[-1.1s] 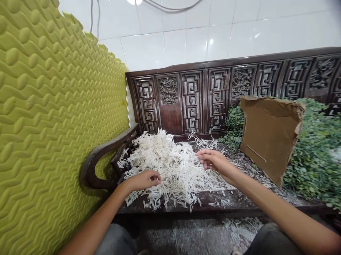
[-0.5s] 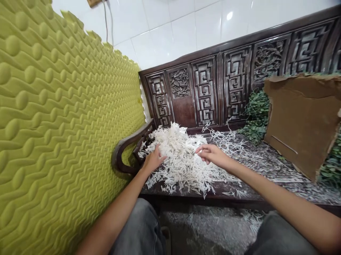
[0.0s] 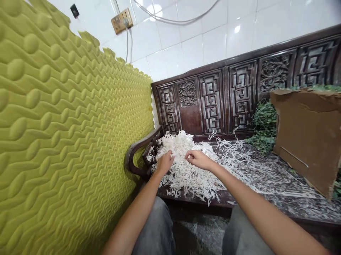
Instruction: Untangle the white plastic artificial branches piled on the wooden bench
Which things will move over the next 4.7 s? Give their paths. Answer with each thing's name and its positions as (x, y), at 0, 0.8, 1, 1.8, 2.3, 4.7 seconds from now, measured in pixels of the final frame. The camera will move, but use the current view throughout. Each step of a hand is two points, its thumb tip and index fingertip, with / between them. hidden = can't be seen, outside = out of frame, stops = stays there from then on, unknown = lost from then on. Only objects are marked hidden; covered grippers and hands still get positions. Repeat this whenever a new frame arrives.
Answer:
white plastic branch: hidden (198, 155) (206, 152) (207, 159) (203, 154) (278, 85)
left hand: (174, 156)/(173, 155) (196, 155)/(193, 144) (197, 155)/(195, 145) (205, 150)/(205, 148) (194, 148)/(197, 148) (186, 131)/(185, 130)
right hand: (188, 160)/(185, 159) (197, 145)/(197, 143) (205, 143)/(205, 142) (205, 153)/(205, 154) (205, 144)/(204, 146) outside

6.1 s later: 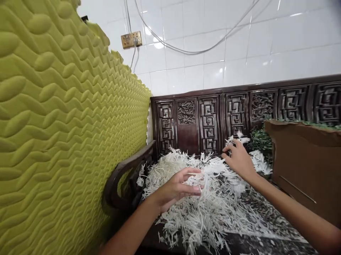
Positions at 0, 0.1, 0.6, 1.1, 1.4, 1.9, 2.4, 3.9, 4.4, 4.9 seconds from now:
white plastic branch: (224, 172) (218, 174) (208, 197) (201, 197) (198, 201) (208, 193) (204, 191) (208, 190) (202, 194) (203, 195)
left hand: (201, 189)/(201, 174) (196, 189)/(197, 170) (202, 185)/(202, 186) (197, 180)/(197, 181) (192, 177)/(194, 177) (207, 186)/(206, 176) (200, 174)/(199, 174) (190, 161)/(201, 170) (189, 162)/(201, 170) (185, 161)/(198, 170)
right hand: (223, 152)/(223, 152) (222, 163)/(223, 159) (210, 183)/(209, 183) (199, 229)/(190, 229) (198, 202)/(195, 210) (203, 184)/(204, 187) (201, 183)/(202, 186) (211, 180)/(213, 183) (205, 189)/(204, 192) (203, 188)/(204, 190)

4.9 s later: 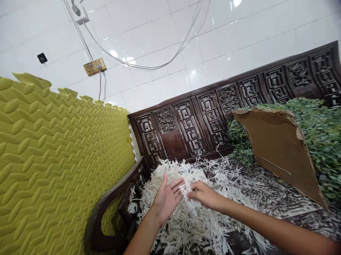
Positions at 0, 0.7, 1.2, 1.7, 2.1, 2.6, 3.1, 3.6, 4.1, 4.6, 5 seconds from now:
white plastic branch: (191, 205) (174, 222) (174, 216) (176, 208) (169, 214) (180, 219) (201, 195) (215, 189) (215, 193) (211, 198) (204, 200)
left hand: (167, 174)/(183, 178) (167, 176)/(185, 180) (163, 175)/(183, 180) (170, 179)/(175, 189) (167, 178)/(162, 193) (151, 184)/(142, 196) (161, 173)/(165, 183) (175, 183)/(176, 180) (179, 188)/(181, 189) (218, 244)/(207, 196) (187, 184)/(178, 173)
right hand: (189, 197)/(191, 199) (171, 220)/(172, 223) (172, 209)/(171, 216) (176, 191)/(179, 199) (167, 195)/(172, 204) (178, 195)/(186, 205) (193, 166)/(201, 176) (208, 157)/(214, 166) (208, 160)/(218, 169) (201, 166)/(208, 174) (197, 173)/(201, 181)

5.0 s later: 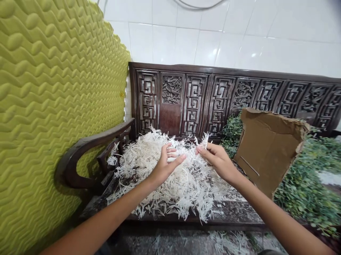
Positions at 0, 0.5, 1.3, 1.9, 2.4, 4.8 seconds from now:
white plastic branch: (195, 174) (191, 190) (183, 190) (189, 199) (190, 199) (187, 200)
left hand: (183, 156)/(173, 144) (187, 163)/(183, 166) (177, 159)/(179, 160) (183, 164)/(177, 176) (182, 162)/(175, 173) (173, 156)/(170, 171)
right hand: (199, 149)/(198, 157) (185, 169)/(189, 180) (185, 161)/(180, 163) (184, 170)/(182, 174) (179, 173)/(177, 172) (175, 169)/(167, 195)

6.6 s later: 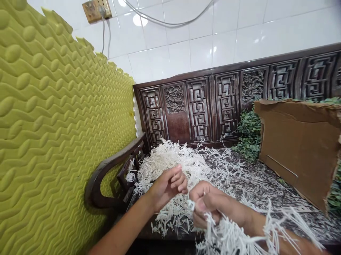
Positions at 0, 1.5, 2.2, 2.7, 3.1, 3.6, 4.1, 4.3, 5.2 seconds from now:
white plastic branch: hidden (232, 228) (203, 205) (200, 199) (185, 186) (185, 186) (194, 175) (217, 174) (260, 158)
left hand: (181, 168)/(173, 184) (195, 202)/(188, 222) (188, 175)/(192, 188) (192, 181)/(191, 184) (181, 169)/(180, 172) (184, 169)/(180, 172) (195, 177)/(190, 174) (217, 203)/(208, 193) (177, 174)/(178, 174)

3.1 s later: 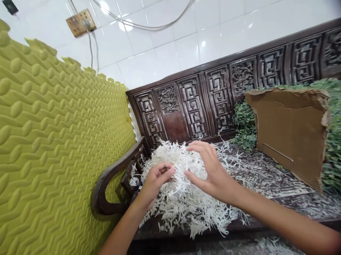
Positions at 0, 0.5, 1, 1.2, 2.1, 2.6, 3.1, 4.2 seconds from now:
white plastic branch: (181, 184) (181, 184) (188, 173) (208, 170) (247, 150) (212, 182) (206, 185) (198, 192)
left hand: (176, 169)/(176, 172) (178, 169)/(176, 172) (189, 175)/(187, 172) (211, 197)/(204, 188) (174, 173)/(176, 174) (184, 199)/(182, 171) (185, 173)/(183, 180) (190, 172)/(184, 186)
right hand: (191, 172)/(187, 158) (190, 176)/(190, 178) (195, 157)/(195, 156) (202, 144)/(204, 145) (210, 104)/(204, 103) (192, 179)/(186, 181) (190, 180)/(190, 184) (183, 186)/(189, 193)

